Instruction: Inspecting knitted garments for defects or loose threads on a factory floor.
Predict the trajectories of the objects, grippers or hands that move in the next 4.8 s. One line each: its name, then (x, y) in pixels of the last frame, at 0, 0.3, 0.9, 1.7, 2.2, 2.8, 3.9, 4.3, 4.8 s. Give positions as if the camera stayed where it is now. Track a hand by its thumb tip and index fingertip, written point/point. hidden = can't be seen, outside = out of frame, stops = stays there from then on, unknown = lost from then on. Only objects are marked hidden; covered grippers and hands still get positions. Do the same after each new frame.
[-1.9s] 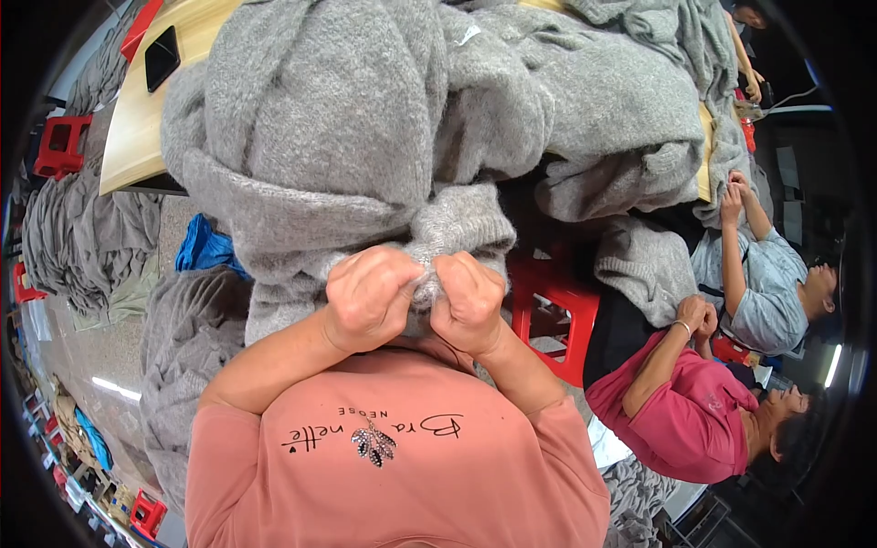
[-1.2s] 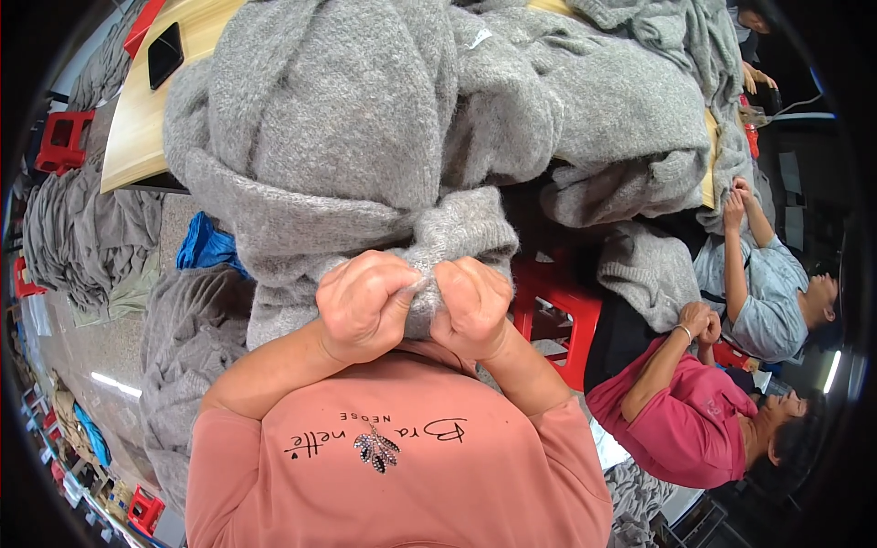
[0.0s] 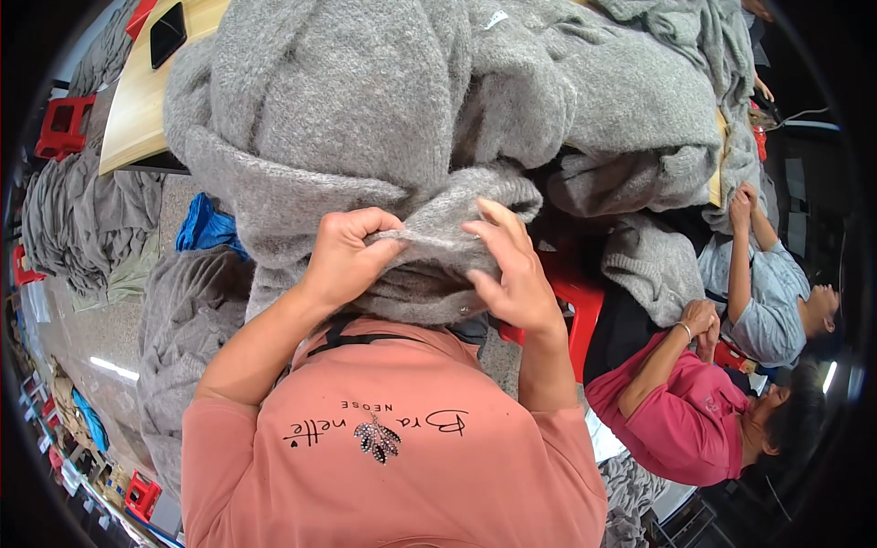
grey knitted cardigan: (418, 253) (425, 256) (431, 248) (429, 249) (429, 251) (453, 257) (444, 251) (439, 252) (429, 257)
left hand: (401, 242)/(403, 238) (424, 262)/(423, 262) (420, 203)/(429, 201) (372, 185)/(380, 182) (376, 184)/(385, 180) (439, 270)/(448, 267) (414, 276)/(433, 270) (420, 288)/(437, 283) (392, 251)/(393, 244)
right hand: (486, 254)/(477, 233) (441, 258)/(440, 255) (440, 307)/(471, 296) (496, 294)/(511, 274) (499, 287)/(520, 265) (453, 298)/(452, 294) (458, 293)/(451, 268) (452, 291)/(453, 275) (502, 247)/(499, 224)

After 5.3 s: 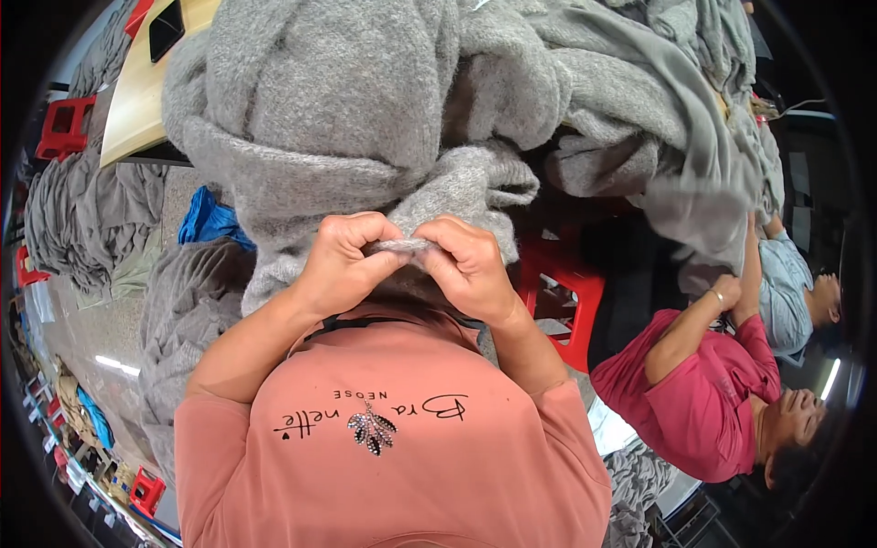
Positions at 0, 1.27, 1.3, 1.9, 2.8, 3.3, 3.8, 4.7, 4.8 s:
grey knitted cardigan: (415, 227) (433, 238) (433, 237) (435, 241) (448, 239) (436, 230) (438, 225) (427, 222) (423, 222)
left hand: (396, 255)/(399, 251) (412, 196)/(408, 205) (407, 195)/(404, 203) (377, 185)/(378, 182) (438, 261)/(443, 259) (417, 256)/(433, 243) (410, 259)/(430, 249) (412, 268)/(418, 259) (415, 274)/(421, 267)
right hand: (429, 251)/(424, 244) (487, 269)/(491, 262) (490, 266)/(492, 260) (498, 283)/(495, 268) (466, 277)/(455, 266) (462, 266)/(448, 241) (461, 276)/(449, 248) (444, 281)/(438, 261) (447, 288)/(436, 272)

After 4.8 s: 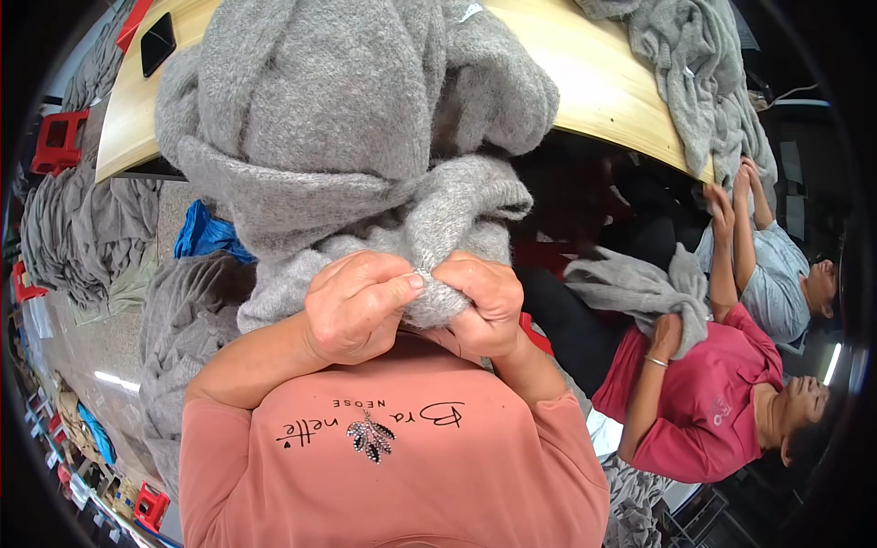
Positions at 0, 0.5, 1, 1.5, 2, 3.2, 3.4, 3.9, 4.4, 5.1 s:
grey knitted cardigan: (418, 240) (420, 242) (412, 260) (374, 279) (116, 355) (163, 408) stops
grey knitted cardigan: (340, 93) (340, 93) (340, 93) (340, 93) (340, 93) (353, 122) (352, 137) (351, 247) (359, 216) (351, 222)
left hand: (412, 287)/(417, 281) (405, 288)/(419, 283) (316, 291)/(314, 271) (388, 318)/(425, 304) (148, 537)/(140, 530) (300, 196)/(307, 171) (326, 251)/(331, 226) (292, 304)/(280, 253) (377, 284)/(386, 269) (363, 281)/(370, 269)
right hand: (443, 299)/(433, 284) (432, 277)/(433, 262) (498, 209)/(501, 194) (466, 208)/(468, 170) (416, 95)/(408, 44) (364, 331)/(349, 288) (454, 117)/(471, 68) (426, 360)/(419, 339) (340, 355)/(324, 319) (252, 353)/(239, 316)

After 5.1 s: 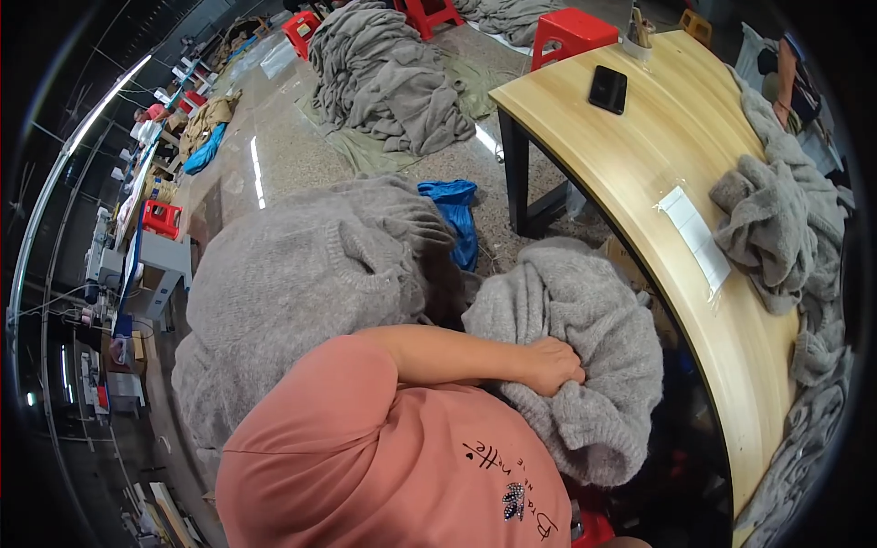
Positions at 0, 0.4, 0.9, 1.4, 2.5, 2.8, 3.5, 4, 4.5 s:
grey knitted cardigan: (575, 342) (570, 346) (581, 384) (582, 391) (589, 402) (571, 413) (579, 400) (575, 416) (597, 400)
left hand: (558, 383)/(569, 383) (538, 389)/(559, 392) (530, 369)/(550, 373) (538, 383)/(551, 372) (620, 403)/(645, 400) (575, 370)/(580, 359) (521, 414)/(524, 410) (608, 419)/(642, 414) (638, 342)/(657, 335)
right hand: (593, 356)/(595, 329) (647, 383)/(673, 365) (559, 446)/(571, 430) (539, 438)/(558, 441) (553, 414)/(566, 415) (547, 473)/(558, 469) (616, 425)/(643, 417) (549, 432)/(562, 433) (629, 399)/(620, 410)

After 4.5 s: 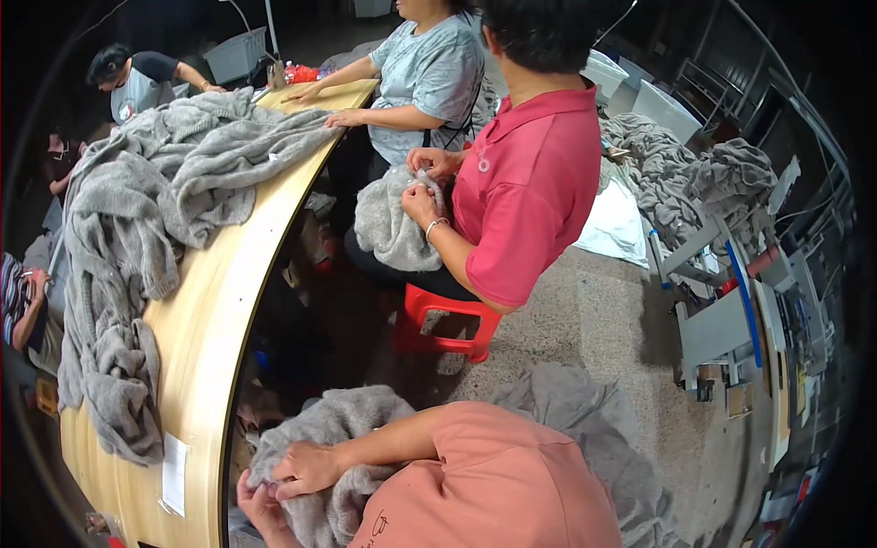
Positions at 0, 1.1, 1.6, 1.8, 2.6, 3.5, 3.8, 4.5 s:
grey knitted cardigan: (329, 452) (261, 488) (236, 472) outside (262, 492) stops
right hand: (286, 494)/(300, 482) (264, 380)/(252, 370) (257, 196)/(249, 181) (258, 286)/(248, 277) (304, 487)/(273, 468) (309, 483)/(301, 485) stops

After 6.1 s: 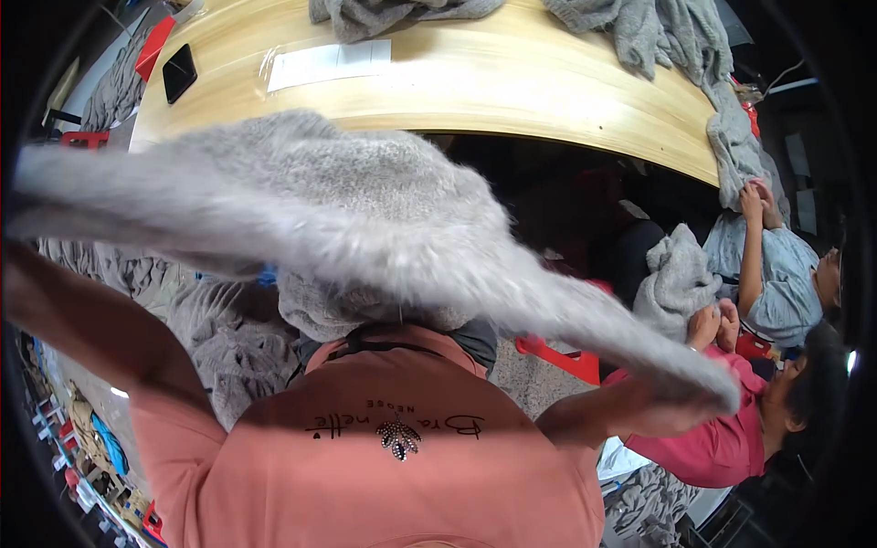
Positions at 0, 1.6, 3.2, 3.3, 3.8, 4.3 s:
grey knitted cardigan: (377, 233) (402, 233) (485, 236) (493, 281) (481, 302) (478, 272)
right hand: (703, 367)/(729, 361) (433, 284)/(421, 266) (696, 330)/(706, 299) (692, 302)/(702, 276) (533, 273)/(539, 255) (574, 293)/(579, 272)

